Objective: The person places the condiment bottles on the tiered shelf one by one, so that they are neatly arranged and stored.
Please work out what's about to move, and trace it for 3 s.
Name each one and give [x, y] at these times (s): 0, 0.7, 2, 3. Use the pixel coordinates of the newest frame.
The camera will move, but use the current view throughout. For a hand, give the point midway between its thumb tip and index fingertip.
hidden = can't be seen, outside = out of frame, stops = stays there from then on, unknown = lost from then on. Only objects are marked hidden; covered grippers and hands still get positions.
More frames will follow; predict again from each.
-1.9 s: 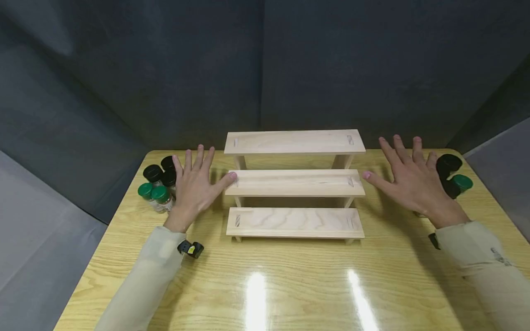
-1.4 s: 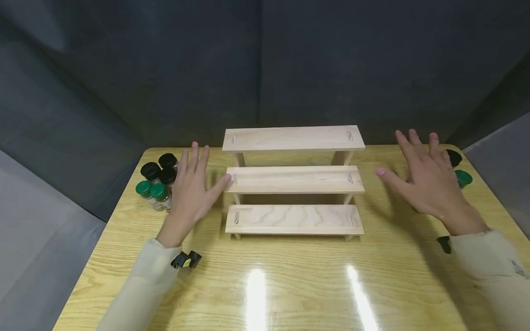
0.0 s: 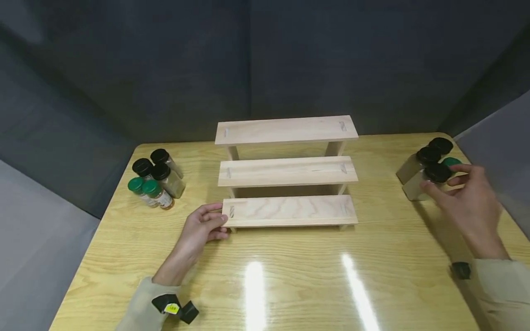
black-capped jar of grey spice: [425, 182] [424, 183] [412, 145] [318, 114]
right hand: [442, 175] [440, 176] [432, 129] [333, 101]

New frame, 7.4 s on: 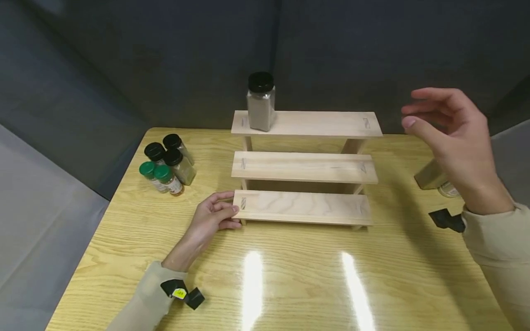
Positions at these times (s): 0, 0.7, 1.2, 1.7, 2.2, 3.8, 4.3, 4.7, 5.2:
green-capped bottle with white label: [449, 189] [449, 189] [449, 189] [449, 189] [466, 176] hidden [482, 136] [449, 124] [399, 112]
right hand: [412, 110] [493, 133] [493, 159] [488, 167] [481, 172] unknown

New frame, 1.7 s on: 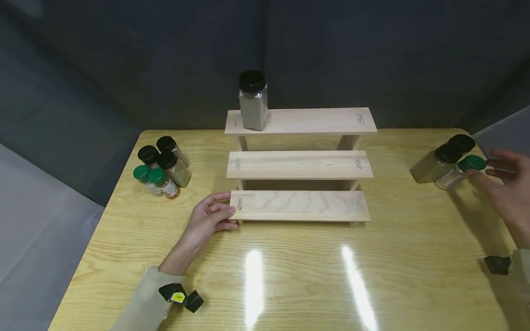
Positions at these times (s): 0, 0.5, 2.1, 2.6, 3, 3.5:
green-capped bottle with white label: [459, 173] [459, 172] hidden [468, 137] [436, 123] [389, 109]

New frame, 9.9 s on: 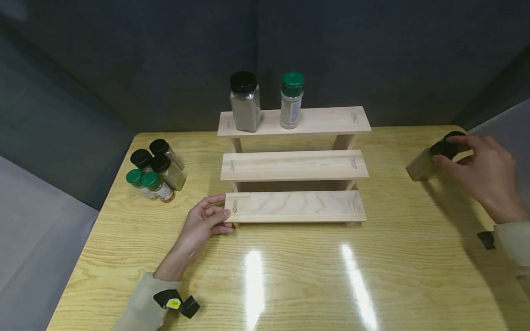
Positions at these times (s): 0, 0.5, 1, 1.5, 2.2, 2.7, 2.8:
black-capped jar of brown spice: [430, 161] [430, 161] [428, 162] [427, 167] [437, 141] [431, 115] hidden
right hand: [447, 148] [445, 149] [443, 150] [443, 156] [453, 124] [448, 93] unknown

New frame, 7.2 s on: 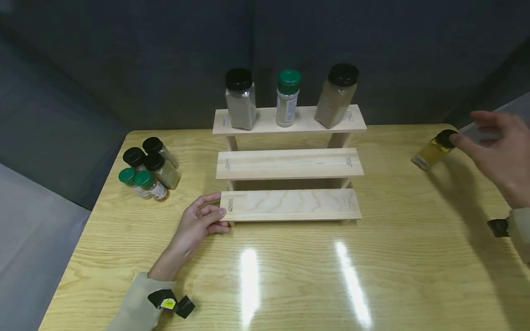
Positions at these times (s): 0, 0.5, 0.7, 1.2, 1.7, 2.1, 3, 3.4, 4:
black-capped bottle of yellow spice: [435, 150] [435, 150] [435, 150] [436, 149] [435, 150] [438, 149] [433, 141] [415, 142] [376, 141]
right hand: [466, 123] [452, 136] [450, 138] [446, 138] [443, 137] [448, 137] [447, 129] [429, 131] [387, 131]

